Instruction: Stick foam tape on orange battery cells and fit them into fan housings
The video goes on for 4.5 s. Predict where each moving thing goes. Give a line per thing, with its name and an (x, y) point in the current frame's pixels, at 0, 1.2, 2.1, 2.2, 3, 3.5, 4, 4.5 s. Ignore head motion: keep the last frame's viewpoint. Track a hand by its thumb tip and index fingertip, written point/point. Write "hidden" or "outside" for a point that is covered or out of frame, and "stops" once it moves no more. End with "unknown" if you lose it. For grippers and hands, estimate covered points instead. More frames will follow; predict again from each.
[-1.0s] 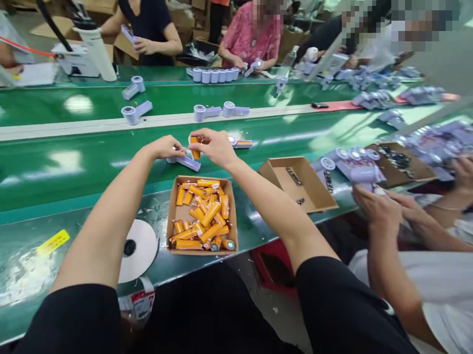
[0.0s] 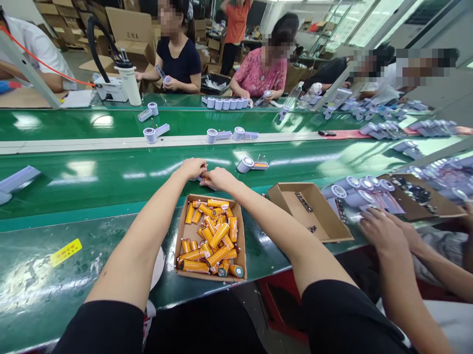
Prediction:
white foam tape roll: (156, 267) (156, 267) (96, 312) (90, 310) (140, 298) (150, 285) (117, 296) (113, 294)
lavender fan housing: (202, 178) (220, 200) stops
orange battery cell: hidden hidden hidden hidden (200, 248) (194, 266) (245, 238) (183, 313)
left hand: (206, 170)/(203, 169) (191, 196)/(192, 187) (112, 324)/(111, 308) (115, 317)/(108, 299) (133, 310)/(147, 295) (138, 301)/(158, 283) (124, 327)/(129, 295) (188, 319)/(193, 305)
right hand: (202, 183)/(203, 177) (244, 236)/(241, 239) outside outside (200, 260)/(191, 230) (188, 288)/(184, 255) (241, 259)/(238, 221) (182, 325)/(177, 306)

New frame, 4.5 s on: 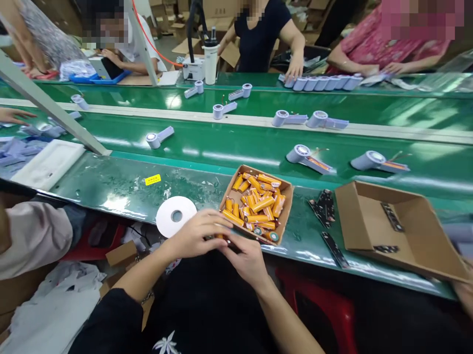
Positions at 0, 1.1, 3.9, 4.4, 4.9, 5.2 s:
orange battery cell: (221, 236) (261, 258) hidden (285, 133) stops
lavender fan housing: (160, 137) (207, 134) (251, 154) (260, 141) (285, 137) (285, 137)
left hand: (226, 237)/(231, 233) (201, 136)/(195, 139) (263, 149)/(260, 151) (259, 150)/(260, 142) (166, 246)/(181, 224) (169, 230)/(179, 221)
right hand: (218, 244)/(216, 232) (256, 274)/(245, 237) unknown

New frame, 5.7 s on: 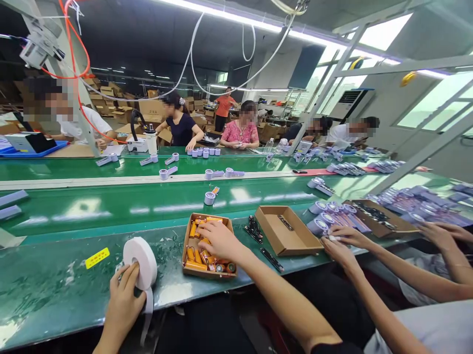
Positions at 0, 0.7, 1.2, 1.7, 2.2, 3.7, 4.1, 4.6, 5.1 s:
white foam tape roll: (140, 263) (143, 266) (156, 269) (167, 272) (170, 272) (145, 292) stops
orange battery cell: hidden (220, 227) (210, 248) (204, 263) (206, 257) (210, 318) (219, 248) (213, 260) (211, 261)
lavender fan housing: (9, 212) (9, 212) (9, 212) (9, 212) (9, 212) (9, 212) (9, 212) (60, 206) (118, 204)
left hand: (138, 283)/(142, 263) (139, 283)/(145, 264) (149, 289)/(160, 274) (155, 293)/(171, 276) (163, 297)/(180, 277) (186, 304)/(186, 297) (98, 235)/(97, 246) (65, 213)/(54, 215) (126, 204)/(121, 200)
right hand: (197, 248)/(195, 243) (221, 224)/(215, 224) (203, 261)/(199, 239) (203, 274)/(195, 251) (201, 264)/(198, 244) (211, 318)/(200, 303) (220, 252)/(221, 241) (215, 267)/(209, 257) (211, 266)/(204, 252)

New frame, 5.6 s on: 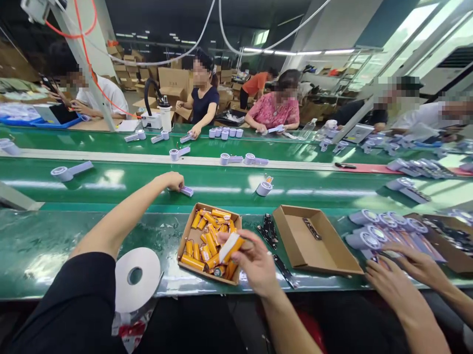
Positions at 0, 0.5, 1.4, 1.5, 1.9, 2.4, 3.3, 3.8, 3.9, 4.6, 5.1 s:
white foam tape roll: (136, 277) (136, 277) (136, 277) (136, 277) (137, 272) (129, 266) (154, 276) (161, 276) (162, 277) (148, 280) (142, 254)
orange battery cell: (231, 248) (192, 182) (197, 189) (198, 192) (220, 197) stops
lavender fan housing: (182, 189) (185, 190) (190, 188) (192, 191) (215, 192) stops
orange battery cell: hidden hidden hidden hidden hidden hidden (213, 244) (205, 266) (203, 269) (266, 233) (222, 239)
lavender fan housing: (72, 171) (72, 171) (72, 171) (72, 171) (72, 171) (72, 171) (72, 171) (72, 171) (72, 171) (72, 171) (118, 170)
orange battery cell: hidden hidden hidden hidden hidden hidden (200, 271) (163, 345) (163, 345) hidden hidden
left hand: (182, 195)/(182, 191) (185, 182)/(187, 181) (195, 181)/(196, 181) (192, 181)/(195, 178) (109, 309)/(141, 279) (123, 289)/(131, 275) (140, 292)/(155, 283) (146, 292)/(163, 282) (146, 293)/(165, 282) (145, 309)/(160, 290) (132, 178)/(124, 174)
right hand: (232, 253)/(233, 234) (192, 187)/(188, 177) (196, 196)/(192, 193) (200, 193)/(195, 186) (229, 280)/(222, 275) (136, 346)/(141, 352) (210, 242)/(207, 224) (202, 272)/(198, 249) (199, 275)/(196, 251) (259, 238)/(263, 221) (219, 244)/(227, 231)

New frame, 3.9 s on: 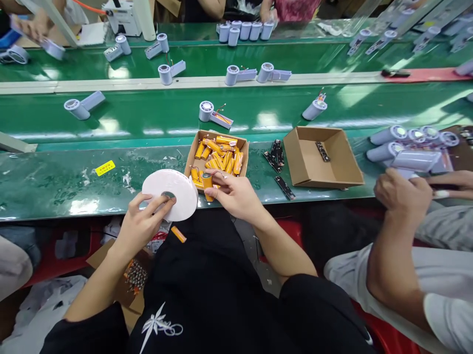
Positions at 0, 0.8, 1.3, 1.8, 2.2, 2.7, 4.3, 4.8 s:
white foam tape roll: (169, 195) (158, 199) (148, 182) stops
orange battery cell: (208, 186) (280, 145) (236, 169) (231, 163) (189, 119) (187, 125) hidden (200, 119)
lavender fan housing: (84, 104) (84, 104) (87, 93) (138, 112) (169, 124) (176, 123) (179, 109) (192, 114)
left hand: (160, 209)/(174, 200) (162, 220)/(171, 207) (115, 110)/(105, 107) unknown
right hand: (204, 190)/(200, 173) (268, 149)/(274, 133) (222, 165)/(231, 153) (210, 150)/(217, 133) (179, 118)/(174, 108) (181, 128)/(176, 121) (186, 116)/(188, 120) (200, 119)/(202, 117)

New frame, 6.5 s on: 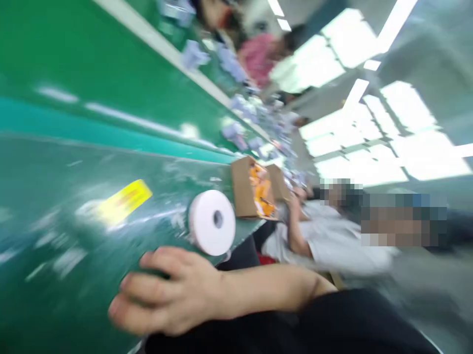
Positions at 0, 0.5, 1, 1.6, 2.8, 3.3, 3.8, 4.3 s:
white foam tape roll: (213, 222) (213, 222) (213, 222) (213, 222) (281, 240) (288, 250) (238, 215) (240, 223)
orange battery cell: hidden hidden hidden (282, 290) (304, 235) (351, 181) (310, 197) (286, 204)
right hand: (160, 302)/(123, 321) (152, 300)/(141, 281) (144, 324)/(106, 324) (276, 300)/(259, 285) (319, 241)/(288, 225) (367, 180)/(335, 169) (324, 202)/(301, 189) (291, 204)/(282, 194)

